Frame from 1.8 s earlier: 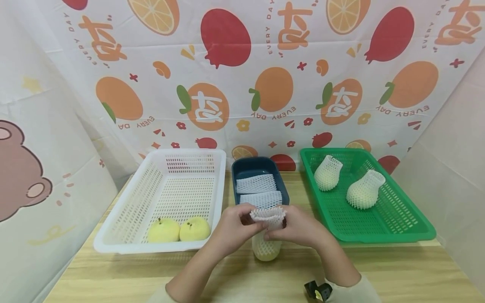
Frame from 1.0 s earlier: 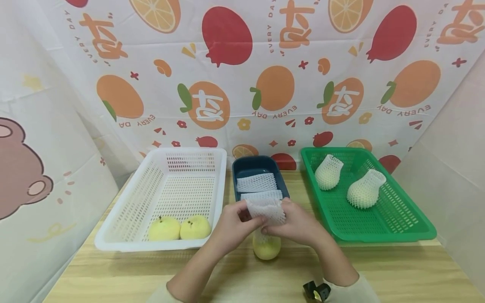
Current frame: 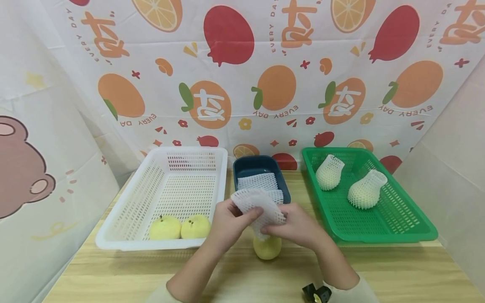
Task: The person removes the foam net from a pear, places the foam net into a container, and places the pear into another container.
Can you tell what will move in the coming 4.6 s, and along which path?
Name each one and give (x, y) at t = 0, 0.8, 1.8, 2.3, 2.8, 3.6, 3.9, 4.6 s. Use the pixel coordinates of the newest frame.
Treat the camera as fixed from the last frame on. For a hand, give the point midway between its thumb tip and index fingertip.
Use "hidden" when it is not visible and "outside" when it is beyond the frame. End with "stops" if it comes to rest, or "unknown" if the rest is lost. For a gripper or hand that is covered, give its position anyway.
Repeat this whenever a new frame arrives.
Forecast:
white foam net: (259, 210) (263, 188) (256, 186) stops
left hand: (247, 205) (257, 216) (264, 240) (265, 240) (265, 240) (265, 240) (265, 237) (263, 230)
right hand: (249, 226) (267, 186) (259, 181) (262, 177) (254, 195) (246, 199) (246, 205) (250, 195)

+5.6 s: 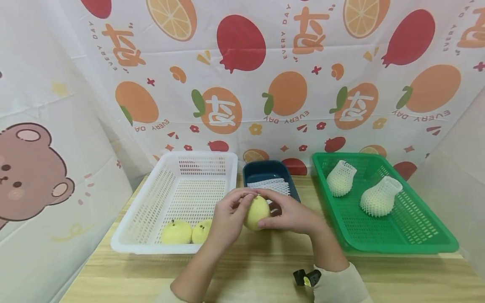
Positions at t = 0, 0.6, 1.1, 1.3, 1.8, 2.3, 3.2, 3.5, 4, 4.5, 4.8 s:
yellow pear: (257, 213) (259, 205) (258, 200) (256, 202) (244, 195) (240, 192) (193, 196) (163, 195) (170, 208) (169, 214) (172, 211)
left hand: (243, 196) (242, 190) (243, 191) (239, 190) (226, 182) (228, 183) (190, 188) (158, 186) (163, 201) (160, 198) (161, 203)
right hand: (241, 206) (243, 203) (246, 196) (246, 193) (233, 191) (225, 190) (195, 207) (189, 224) (187, 232) stops

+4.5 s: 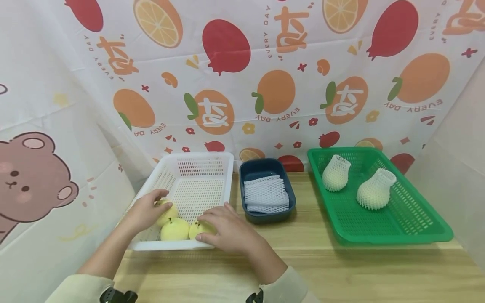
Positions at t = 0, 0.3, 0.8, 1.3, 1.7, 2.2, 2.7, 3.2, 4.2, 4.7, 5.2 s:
yellow pear: (373, 194) (373, 194) (373, 194) (373, 194) (373, 194) (373, 194) (373, 194) (372, 194) (375, 194) (342, 182) (282, 238)
white foam net: (376, 189) (376, 189) (376, 189) (376, 189) (376, 189) (376, 189) (376, 189) (375, 189) (378, 189) (348, 178) (283, 229)
left hand: (158, 198) (159, 202) (173, 191) (229, 201) (287, 214) (334, 232) (332, 234) (332, 234) (327, 227) (300, 212) (266, 212)
right hand: (182, 230) (182, 230) (201, 214) (253, 212) (301, 205) (337, 189) (369, 181) (368, 175) (368, 183) (346, 175) (274, 217)

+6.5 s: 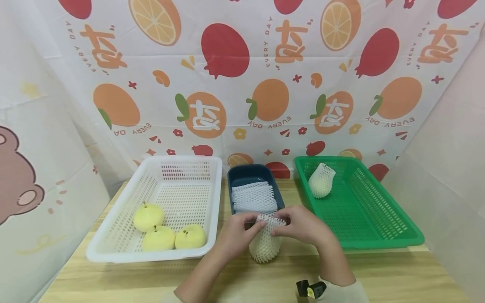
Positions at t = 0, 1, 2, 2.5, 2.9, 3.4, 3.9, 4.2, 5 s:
white foam net: (266, 237) (266, 237) (268, 228) (267, 222) (267, 214) (267, 208) (270, 199) (273, 196) (251, 173)
left hand: (254, 223) (256, 228) (255, 224) (254, 222) (254, 219) (254, 219) (257, 224) (258, 230) (257, 233)
right hand: (260, 232) (253, 227) (256, 224) (254, 223) (255, 222) (255, 216) (263, 202) (266, 199) (252, 174)

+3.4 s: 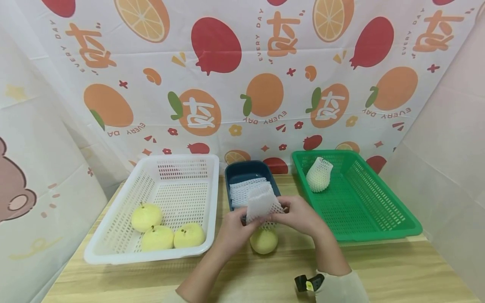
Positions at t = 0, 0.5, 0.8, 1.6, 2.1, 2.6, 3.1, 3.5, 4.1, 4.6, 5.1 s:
yellow pear: (264, 240) (264, 240) (265, 240) (262, 239) (262, 240) (262, 239) (262, 239) (263, 239) (265, 238) (266, 234) (246, 207)
white foam net: (264, 205) (267, 196) (270, 192) (247, 170) (244, 164) (242, 176) (243, 179) (245, 180) (250, 177) stops
left hand: (251, 216) (255, 221) (256, 227) (255, 230) (255, 230) (256, 230) (257, 230) (257, 229) (260, 234) (259, 228) (233, 196)
right hand: (252, 213) (260, 199) (262, 195) (249, 171) (242, 162) (240, 174) (240, 172) (245, 174) (255, 189) (253, 190) (234, 194)

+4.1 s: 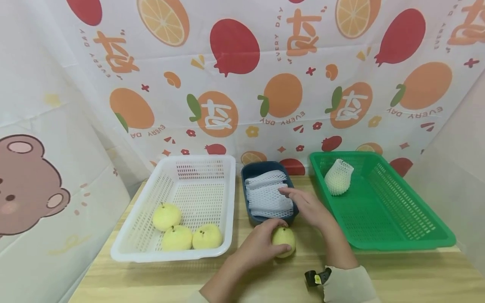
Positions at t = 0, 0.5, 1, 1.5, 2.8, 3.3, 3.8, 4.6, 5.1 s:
yellow pear: (283, 242) (284, 239) (263, 210) (237, 197) (198, 211) (197, 217) stops
left hand: (277, 237) (277, 232) (250, 199) (223, 187) (192, 207) (190, 211) (189, 208) (218, 195) (293, 207)
right hand: (272, 191) (270, 193) (251, 196) (224, 194) (193, 213) (193, 218) (193, 218) (246, 206) (310, 185)

